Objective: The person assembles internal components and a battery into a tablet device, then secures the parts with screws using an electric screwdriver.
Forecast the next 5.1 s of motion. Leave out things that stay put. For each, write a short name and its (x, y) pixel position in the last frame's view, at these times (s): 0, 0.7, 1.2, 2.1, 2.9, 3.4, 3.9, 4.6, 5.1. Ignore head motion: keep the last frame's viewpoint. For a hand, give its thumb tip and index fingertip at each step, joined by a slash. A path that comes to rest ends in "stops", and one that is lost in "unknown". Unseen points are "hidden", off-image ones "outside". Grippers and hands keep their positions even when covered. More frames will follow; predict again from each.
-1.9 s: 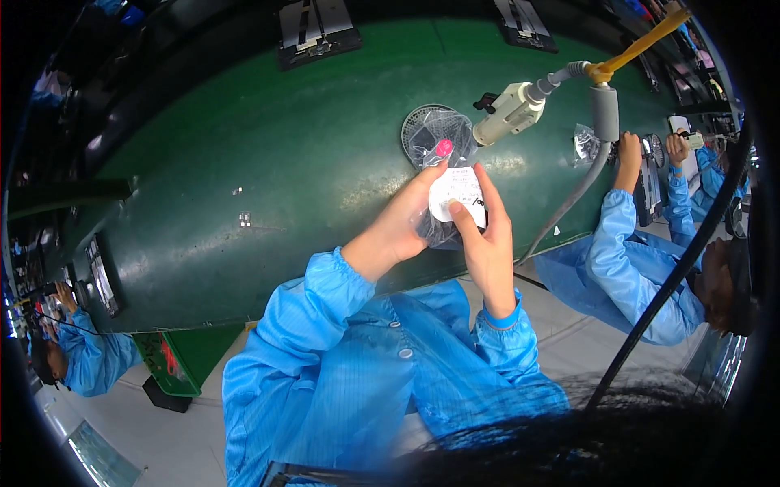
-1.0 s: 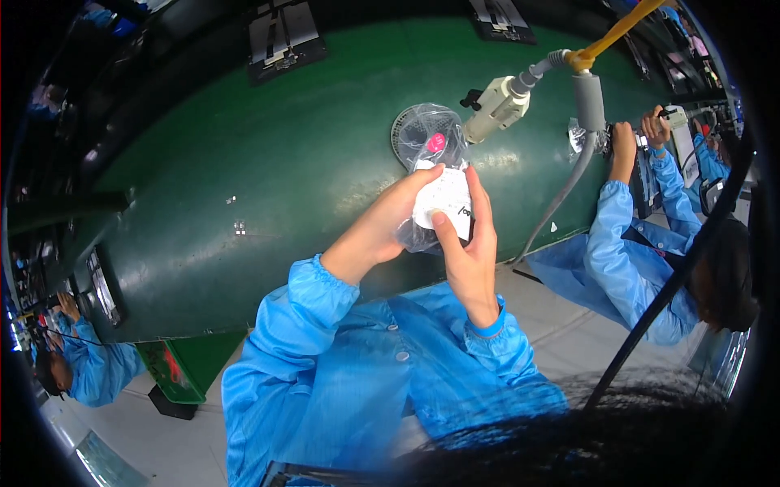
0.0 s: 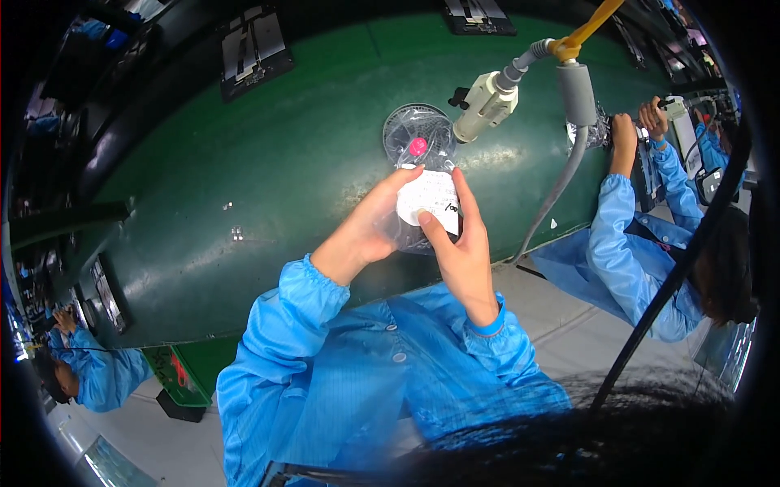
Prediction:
clear plastic screw bag with white label: (424, 189) (424, 189) (413, 190) (400, 180) (409, 172) (342, 190) (79, 290) hidden hidden
left hand: (418, 164)/(441, 176) (417, 168)/(442, 178) (411, 175)/(420, 181) (394, 161)/(403, 165) (400, 176)/(403, 148) (337, 198)/(345, 158) (88, 311)/(88, 299) unknown
right hand: (422, 216)/(455, 173) (425, 216)/(456, 173) (437, 191)/(449, 171) (438, 175)/(432, 160) (440, 182)/(448, 158) (391, 194)/(415, 153) (251, 218)/(250, 160) (344, 277)/(341, 265) (275, 164)/(278, 154)

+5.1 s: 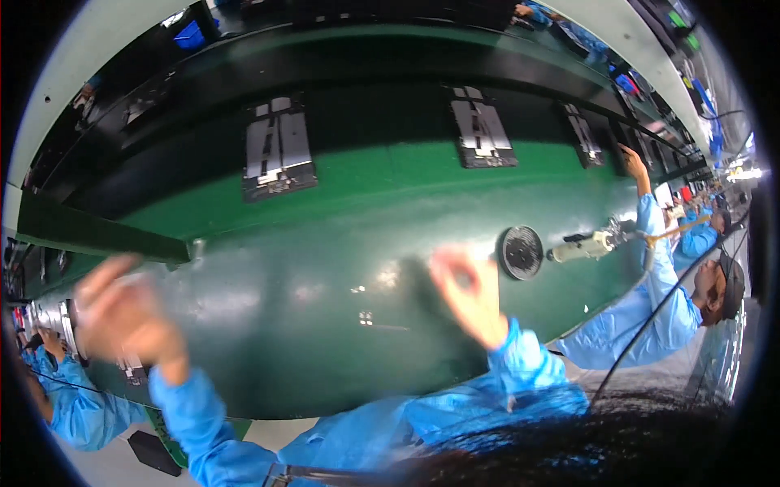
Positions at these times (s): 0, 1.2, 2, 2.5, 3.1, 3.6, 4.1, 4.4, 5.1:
open black tablet with silver panels: (278, 149) (235, 340) (227, 375) (227, 375) hidden hidden hidden hidden hidden
open black tablet with silver panels: (481, 127) (453, 118) (274, 261) (221, 338) (232, 383) stops
red bubble wrap package: hidden hidden hidden hidden hidden hidden (386, 442) (395, 405) (413, 399)
left hand: (168, 270)/(151, 247) (239, 407)/(219, 384) (270, 354)/(236, 314) (207, 338)/(191, 319) unknown
right hand: (435, 271)/(439, 262) (439, 154)/(495, 135) (315, 315)/(366, 212) (265, 382)/(270, 326) (281, 427)/(255, 390) (386, 436)/(372, 420) (423, 446)/(417, 440) (430, 409)/(424, 400) (445, 400)/(436, 397)

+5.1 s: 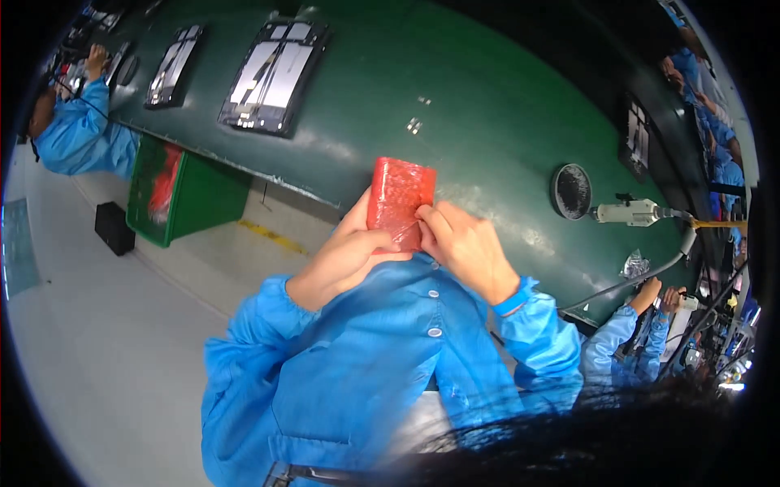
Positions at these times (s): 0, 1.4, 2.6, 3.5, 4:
red bubble wrap package: (401, 203) (372, 192) (336, 175) (334, 112) (342, 87)
grid sheet of small circuit boards: hidden hidden hidden (315, 131) (324, 117)
left hand: (395, 238)/(399, 183) (365, 198)/(354, 183) (275, 172)/(307, 146) (311, 123)/(318, 111) (320, 124)/(311, 118)
right hand: (428, 232)/(424, 214) (429, 196)/(435, 173) (397, 186)/(402, 189) (354, 76)/(355, 74) (340, 120)/(357, 97)

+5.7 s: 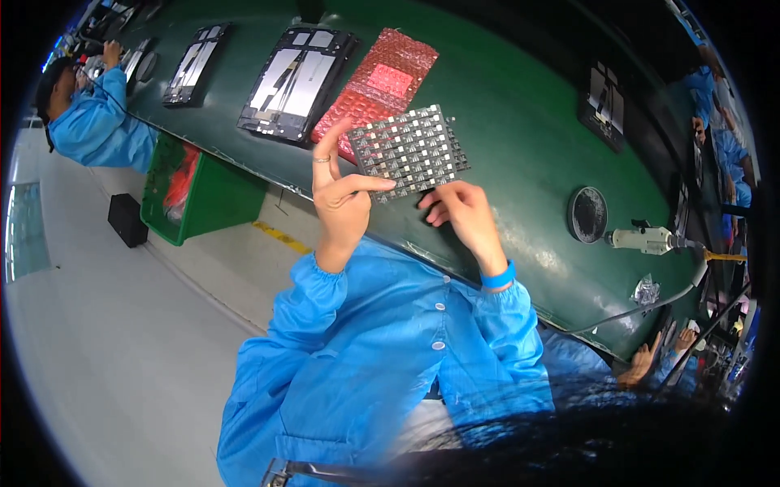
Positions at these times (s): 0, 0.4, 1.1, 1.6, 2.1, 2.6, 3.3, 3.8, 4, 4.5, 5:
grid sheet of small circuit boards: (420, 153) (420, 158) (431, 124) stops
grid sheet of small circuit boards: (403, 152) (429, 170) (499, 207) (477, 192) (461, 186) (478, 203) (475, 207) (475, 201) (478, 207) (477, 202) (450, 135)
thin black circuit board edge strip: hidden hidden hidden hidden hidden hidden hidden hidden hidden (498, 187) (508, 205)
left hand: (384, 176)/(392, 180) (391, 187)/(406, 188) (501, 200)/(503, 171) (484, 120)/(485, 102) (489, 241)/(493, 192) (480, 183)/(471, 158) (484, 232)/(481, 187) (485, 228)/(477, 184) (483, 232)/(476, 186) (483, 224)/(468, 176) (452, 136)/(443, 107)
right hand: (440, 181)/(427, 196) (485, 175)/(466, 183) (522, 206)/(527, 196) (506, 181)/(506, 180) (499, 186)/(502, 182) (507, 194)/(508, 186) (489, 183)/(489, 179) (487, 175)/(488, 172) (474, 173)/(476, 173) (490, 165)/(492, 159) (513, 171)/(511, 167)

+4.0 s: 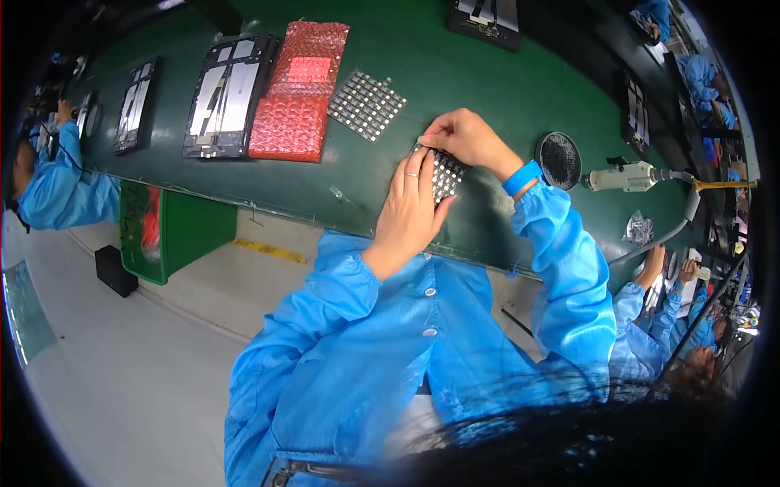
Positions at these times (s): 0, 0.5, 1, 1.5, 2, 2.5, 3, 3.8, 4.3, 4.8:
open black tablet with silver panels: (484, 15) (484, 15) (484, 15) (484, 15) (484, 15) outside outside (507, 131) stops
grid sheet of small circuit boards: (439, 174) (436, 169) (389, 108) (380, 104) stops
thin black circuit board edge strip: hidden (454, 149) (466, 165) hidden hidden hidden hidden hidden hidden hidden
beige electric screwdriver: (623, 178) (623, 178) (623, 178) (623, 178) (623, 178) (623, 178) (631, 184) (646, 202) stops
round perforated screw tray: (558, 161) (558, 161) (558, 161) (558, 161) (558, 161) (558, 161) (558, 161) (558, 161) (564, 172) (558, 183)
left hand: (448, 199)/(428, 154) (446, 191)/(417, 145) (390, 109)/(373, 81) (196, 173)/(202, 157) (114, 248)/(125, 245) (416, 26)/outside outside (468, 177)/(466, 119) (545, 197)/(588, 148) (542, 211)/(576, 154)
right hand: (426, 141)/(429, 140) (440, 128)/(441, 122) (463, 129)/(461, 126) (448, 164)/(444, 144) (581, 260)/(589, 248) (607, 261)/(637, 278) (610, 168)/(618, 161) (639, 179)/(642, 172) (630, 175)/(636, 174) (625, 171)/(633, 170)

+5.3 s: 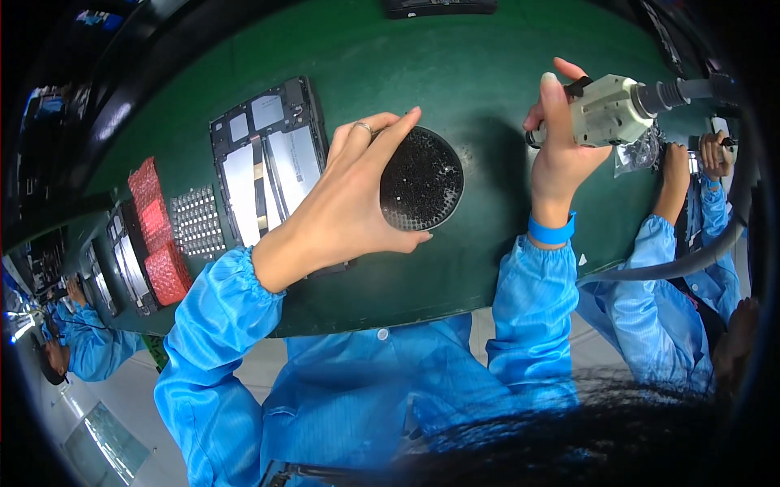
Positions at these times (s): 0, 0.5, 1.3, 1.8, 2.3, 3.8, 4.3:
round perforated screw tray: (416, 178) (420, 171) (418, 160) (430, 159) (434, 169) (463, 179) (457, 186)
left hand: (414, 235)/(419, 113) (419, 227)/(432, 114) (422, 218)/(419, 106) (431, 213)/(427, 103) (435, 222)/(435, 110) (450, 223)/(485, 144) (446, 230)/(489, 157)
right hand: (540, 77)/(558, 63) (534, 85)/(551, 71) (545, 85)/(561, 70) (546, 84)/(563, 71) (551, 83)/(566, 70) (517, 76)/(535, 62) (524, 76)/(541, 60)

